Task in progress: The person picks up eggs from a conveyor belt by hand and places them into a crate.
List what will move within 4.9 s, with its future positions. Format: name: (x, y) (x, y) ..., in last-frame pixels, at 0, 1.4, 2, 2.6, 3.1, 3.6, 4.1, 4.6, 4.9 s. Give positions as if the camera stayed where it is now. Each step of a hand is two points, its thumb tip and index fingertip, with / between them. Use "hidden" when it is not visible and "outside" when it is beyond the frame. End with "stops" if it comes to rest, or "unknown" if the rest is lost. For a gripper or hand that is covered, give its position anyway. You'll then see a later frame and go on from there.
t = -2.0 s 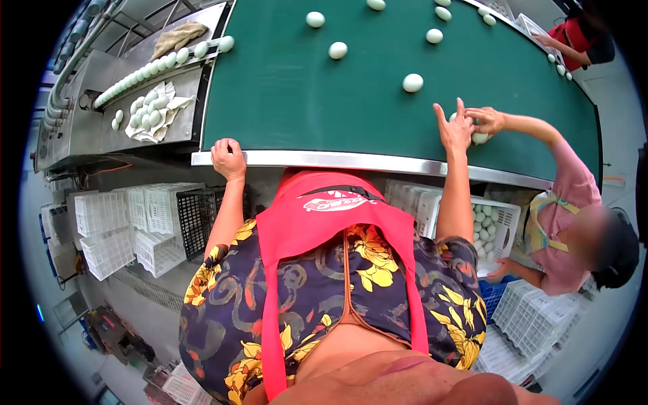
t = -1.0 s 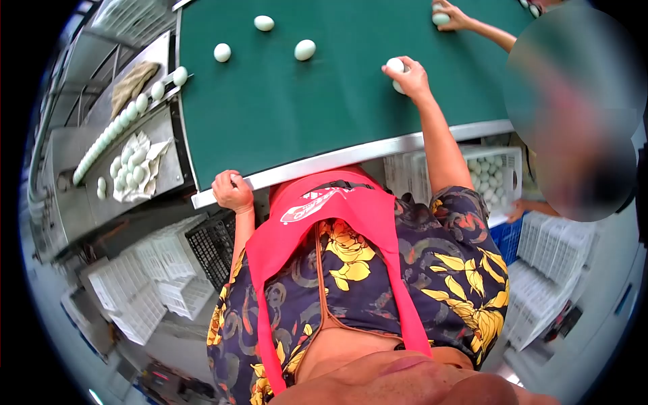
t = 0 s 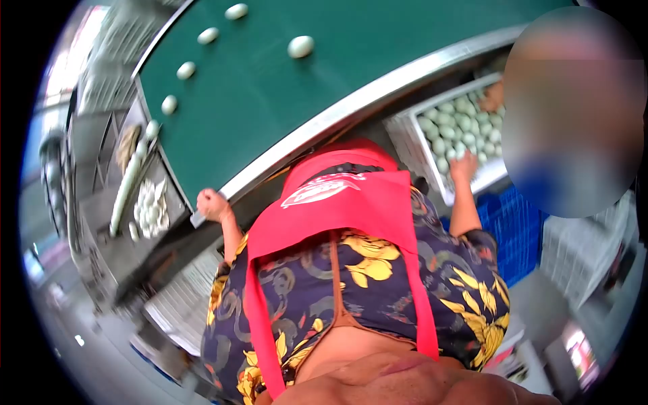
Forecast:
handful of pale duck eggs: hidden (267, 18) (315, 21) (430, 69) (473, 128) (473, 135) hidden hidden hidden
left hand: (205, 191)/(206, 192) (236, 184)/(238, 184) (238, 182)/(241, 180) (215, 183)/(220, 183) (194, 185)/(195, 187) (188, 187)/(188, 189) (201, 189)/(204, 191) (221, 177)/(225, 181) (227, 178)/(229, 181)
right hand: (452, 157)/(467, 149) (255, 49)/(249, 1) (304, 33)/(308, 13) (453, 45)/(421, 45) (465, 119)/(475, 122) (465, 127)/(479, 133) (443, 137)/(457, 128) (377, 46)/(379, 42) (240, 57)/(245, 20)

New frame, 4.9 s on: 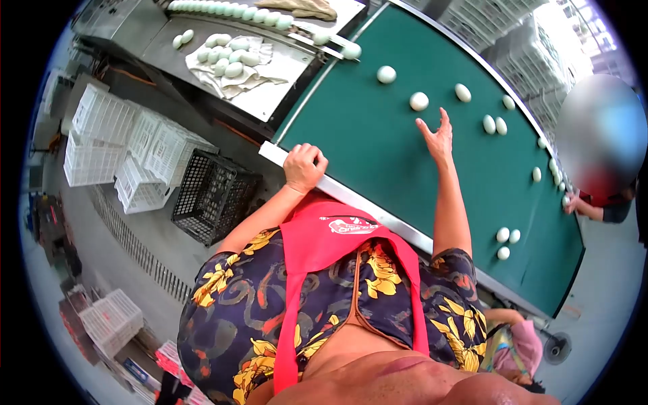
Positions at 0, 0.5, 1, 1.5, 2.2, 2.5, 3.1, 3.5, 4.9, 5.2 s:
handful of pale duck eggs: (405, 90) (413, 99) (431, 151) (468, 211) (451, 261) (452, 293) (428, 270) hidden hidden hidden
pale duck egg: hidden hidden hidden (366, 184) (403, 198) (433, 264) (414, 268) hidden hidden hidden
handful of pale duck eggs: hidden hidden hidden hidden hidden hidden hidden hidden (456, 100) (435, 101)
left hand: (319, 153)/(316, 156) (333, 178)/(331, 180) (331, 168)/(327, 171) (342, 161)/(331, 138) (404, 204)/(410, 195) (424, 268)/(445, 263) (385, 185)/(396, 182) (321, 144)/(329, 142) (344, 178)/(348, 176) unknown
right hand: (417, 122)/(442, 110) (406, 99)/(422, 94) (422, 149)/(438, 143) (463, 187)/(453, 185) (438, 246)/(422, 236) (444, 286)/(435, 271) (416, 256)/(420, 258) (407, 271)/(414, 281) (427, 108)/(453, 91) (415, 102)/(431, 83)

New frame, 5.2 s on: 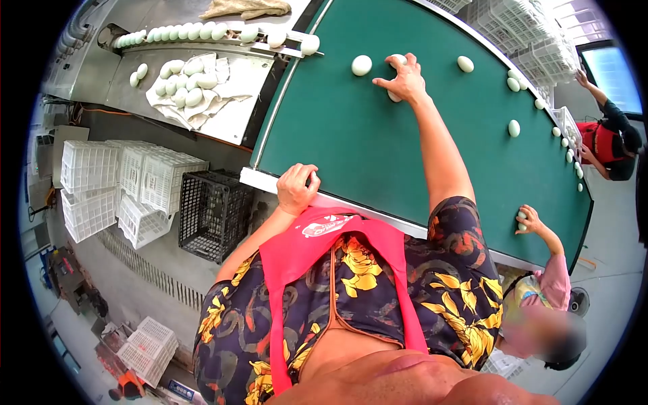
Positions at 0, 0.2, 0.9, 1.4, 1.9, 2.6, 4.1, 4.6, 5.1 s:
handful of pale duck eggs: (397, 77) (395, 79) (408, 155) (434, 192) (435, 266) hidden hidden hidden hidden
handful of pale duck eggs: hidden hidden hidden hidden hidden hidden (472, 174) (439, 278) (438, 277)
right hand: (376, 83)/(389, 60) (383, 88)/(394, 67) (393, 169)/(403, 153) (439, 184)/(429, 178) (435, 257)/(438, 260) (458, 249)/(467, 249) (477, 167)/(475, 162) (441, 270)/(443, 273) (431, 272)/(447, 274)

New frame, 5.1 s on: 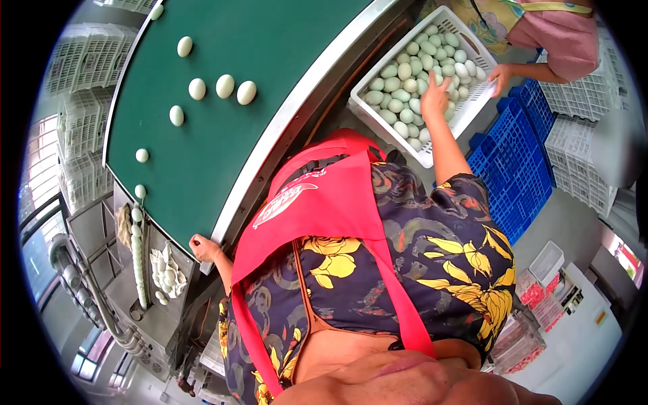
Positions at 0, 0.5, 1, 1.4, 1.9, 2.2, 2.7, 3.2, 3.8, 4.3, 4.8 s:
handful of pale duck eggs: hidden hidden hidden (150, 141) (172, 62) (176, 60) (265, 54) (441, 82) (433, 94) hidden hidden
left hand: (193, 238)/(194, 236) (200, 235)/(200, 235) (206, 231)/(206, 229) (215, 223)/(215, 222) (220, 214)/(218, 214) (219, 214)/(216, 213) (214, 215)/(213, 211) (196, 226)/(198, 225) (190, 231)/(191, 230) (200, 228)/(200, 226) (210, 215)/(210, 215)
right hand: (424, 91)/(436, 74) (407, 96)/(417, 75) (304, 63)/(303, 56) (210, 112)/(195, 85) (160, 76)/(167, 50) (181, 71)/(175, 55) (251, 55)/(256, 54) (427, 80)/(437, 78) (418, 99)/(435, 89) (428, 100)/(438, 95) (253, 65)/(250, 28)

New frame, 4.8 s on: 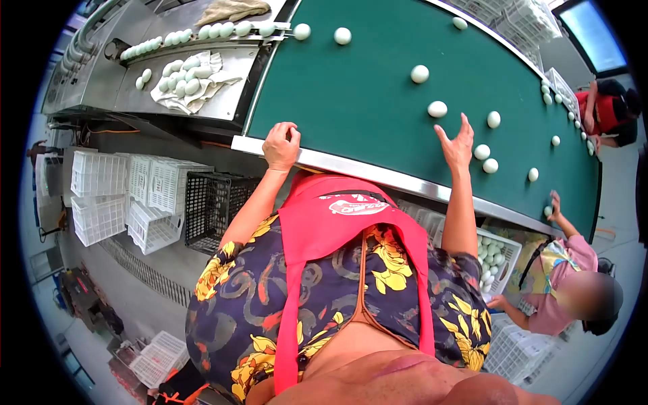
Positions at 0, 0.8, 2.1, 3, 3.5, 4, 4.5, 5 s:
handful of pale duck eggs: (436, 108) (468, 59) (472, 227) (446, 243) hidden hidden hidden hidden
handful of pale duck eggs: hidden hidden hidden hidden (374, 53) (407, 64) (363, 40) (405, 69)
left hand: (293, 128)/(293, 127) (321, 151)/(324, 148) (277, 113)/(277, 113) (261, 107)/(261, 106) (282, 121)/(283, 121) (301, 130)/(303, 129) (319, 153)/(315, 154) (313, 149)/(310, 150)
right hand: (438, 128)/(463, 115) (457, 52)/(470, 49) (475, 217)/(476, 217) (438, 235)/(450, 238) (472, 160)/(479, 156) (390, 62)/(406, 53) (351, 42)/(370, 29) (397, 71)/(409, 59)

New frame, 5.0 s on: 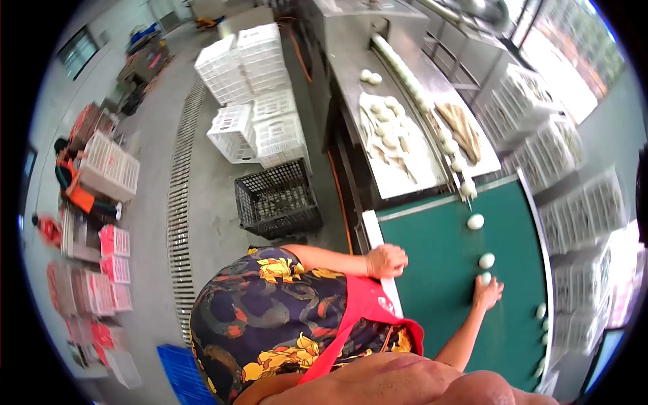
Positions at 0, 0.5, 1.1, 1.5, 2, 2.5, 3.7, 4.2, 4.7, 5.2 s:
handful of pale duck eggs: (487, 281) (456, 376) (390, 395) (399, 399) hidden hidden hidden hidden hidden hidden
handful of pale duck eggs: hidden hidden hidden hidden (446, 312) (451, 359) (475, 298) (466, 295) (457, 292) (471, 309)
left hand: (401, 266)/(400, 265) (391, 235)/(393, 235) (388, 196)/(387, 195) (386, 192)/(386, 191) (385, 202)/(386, 202) (392, 231)/(394, 231) (399, 260)/(402, 259) (401, 245)/(404, 245) (399, 216)/(399, 215) (398, 206)/(398, 205)
right hand: (481, 276)/(493, 277) (464, 375)/(458, 366) (392, 385)/(390, 393) (398, 387)/(404, 400) (396, 399)/outside (450, 348)/(461, 359) (472, 295)/(483, 299) (464, 301)/(472, 307) (454, 306)/(462, 309) (485, 329)/(479, 322)

